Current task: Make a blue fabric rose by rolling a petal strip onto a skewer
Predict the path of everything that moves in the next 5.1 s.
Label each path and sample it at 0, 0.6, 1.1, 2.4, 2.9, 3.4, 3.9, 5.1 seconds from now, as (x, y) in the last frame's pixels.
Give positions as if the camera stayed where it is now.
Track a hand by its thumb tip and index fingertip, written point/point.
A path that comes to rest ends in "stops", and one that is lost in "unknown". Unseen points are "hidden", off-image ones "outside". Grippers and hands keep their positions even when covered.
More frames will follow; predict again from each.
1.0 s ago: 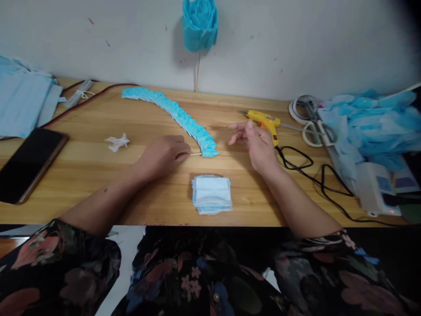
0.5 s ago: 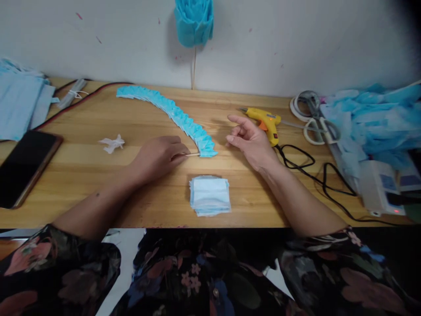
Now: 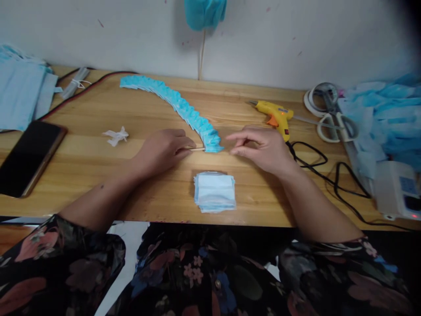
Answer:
yellow hot glue gun: (278, 115) (278, 115) (278, 115) (286, 96) (261, 123) (255, 128) (251, 129) (249, 130)
right hand: (226, 150)/(223, 141) (251, 128)/(253, 137) (363, 79)/(323, 98) (274, 112)/(263, 110) (266, 130)/(252, 144) (260, 134)/(254, 150) (254, 136)/(248, 151) (250, 137)/(250, 151)

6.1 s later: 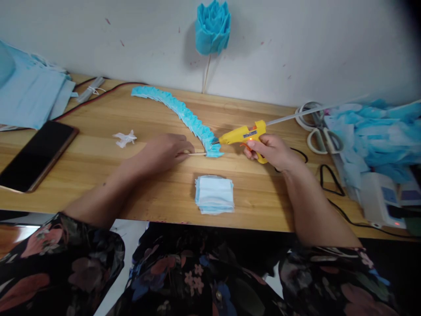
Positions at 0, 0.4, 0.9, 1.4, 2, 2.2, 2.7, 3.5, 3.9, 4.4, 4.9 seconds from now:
yellow hot glue gun: (248, 135) (248, 134) (251, 135) (258, 130) (246, 134) (245, 135) (244, 134) (250, 134) (257, 127) (247, 115) (250, 118)
right hand: (246, 140)/(249, 156) (245, 140)/(249, 155) (248, 142)/(252, 155) (257, 136)/(250, 149) (243, 139)/(240, 153) (242, 139)/(241, 154) (241, 140)/(241, 154) (246, 139)/(246, 151) (255, 130)/(246, 140) (249, 116)/(238, 129) (253, 120)/(239, 132)

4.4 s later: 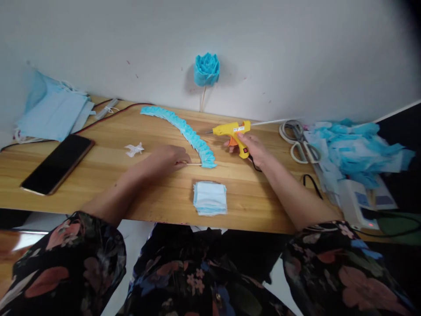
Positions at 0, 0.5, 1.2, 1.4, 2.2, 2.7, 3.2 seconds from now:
left hand: (187, 162)/(187, 168) (188, 158)/(189, 162) (187, 158)/(189, 162) (187, 159)/(189, 162) (187, 159)/(189, 160) stops
right hand: (238, 132)/(230, 142) (241, 136)/(231, 144) (247, 130)/(235, 137) (246, 132)/(233, 138) (241, 127)/(232, 134) (242, 129)/(231, 136) (243, 129)/(233, 140)

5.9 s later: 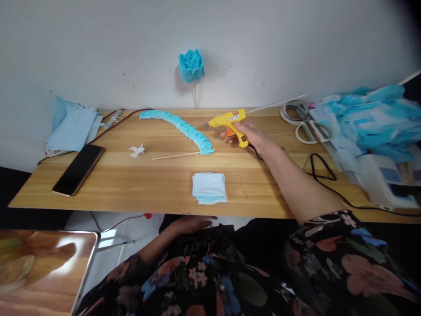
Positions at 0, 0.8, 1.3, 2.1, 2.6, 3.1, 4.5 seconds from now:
thin wooden skewer: (178, 155) (178, 155) (184, 150) (186, 148) (185, 145) (185, 148) (176, 153)
left hand: (214, 226)/(218, 224) (177, 155)/(178, 150) (176, 156)/(174, 152) (176, 154)/(172, 156) (175, 150)/(173, 154) (173, 152)/(172, 156) (167, 156)/(167, 160)

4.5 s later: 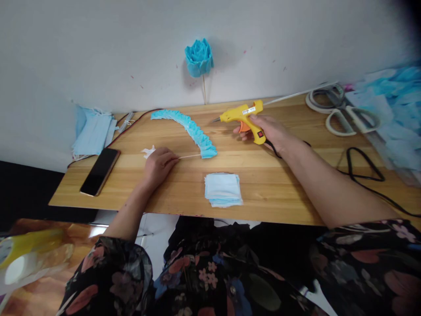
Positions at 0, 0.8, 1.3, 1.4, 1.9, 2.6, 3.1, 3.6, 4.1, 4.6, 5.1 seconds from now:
yellow hot glue gun: (245, 115) (245, 116) (245, 115) (245, 114) (244, 115) (243, 116) (233, 126) (227, 132) (228, 129) (271, 104) (267, 115)
thin wooden skewer: (186, 156) (186, 155) (186, 155) (184, 152) (187, 158) (185, 159) (181, 162) stops
left hand: (178, 157)/(178, 161) (176, 157)/(178, 160) (177, 158)/(179, 159) (175, 156)/(178, 156) (178, 159)/(180, 161) (175, 158)/(177, 161) (171, 158)/(173, 164) stops
right hand: (245, 113)/(238, 126) (244, 113)/(237, 125) (245, 114)/(238, 126) (246, 115)/(238, 126) (245, 112)/(238, 126) (243, 115)/(236, 129) (236, 127)/(229, 143) (228, 135)/(224, 148) (229, 131)/(227, 144) (273, 102)/(270, 109) unknown

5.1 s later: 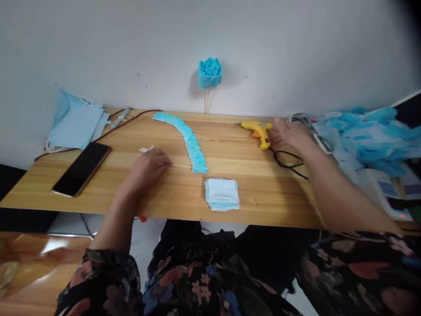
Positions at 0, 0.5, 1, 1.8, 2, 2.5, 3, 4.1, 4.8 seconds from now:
yellow hot glue gun: (259, 131) (259, 131) (259, 131) (259, 131) (259, 131) (259, 131) (259, 131) (283, 113) (247, 146)
blue ruffled petal strip: (189, 136) (186, 133) (194, 135) (211, 140) stops
thin wooden skewer: (179, 165) (178, 166) (181, 167) (184, 166) (184, 167) (186, 164) stops
stack of pale blue mask squares: (222, 194) (222, 194) (222, 194) (222, 194) (222, 194) (259, 175) (258, 188) stops
left hand: (168, 162)/(169, 168) (169, 161)/(171, 168) (174, 162)/(174, 169) (175, 162)/(175, 168) (176, 162)/(174, 167) (179, 160)/(176, 165) (182, 160)/(180, 165) (180, 161)/(177, 169) (178, 162)/(178, 169)

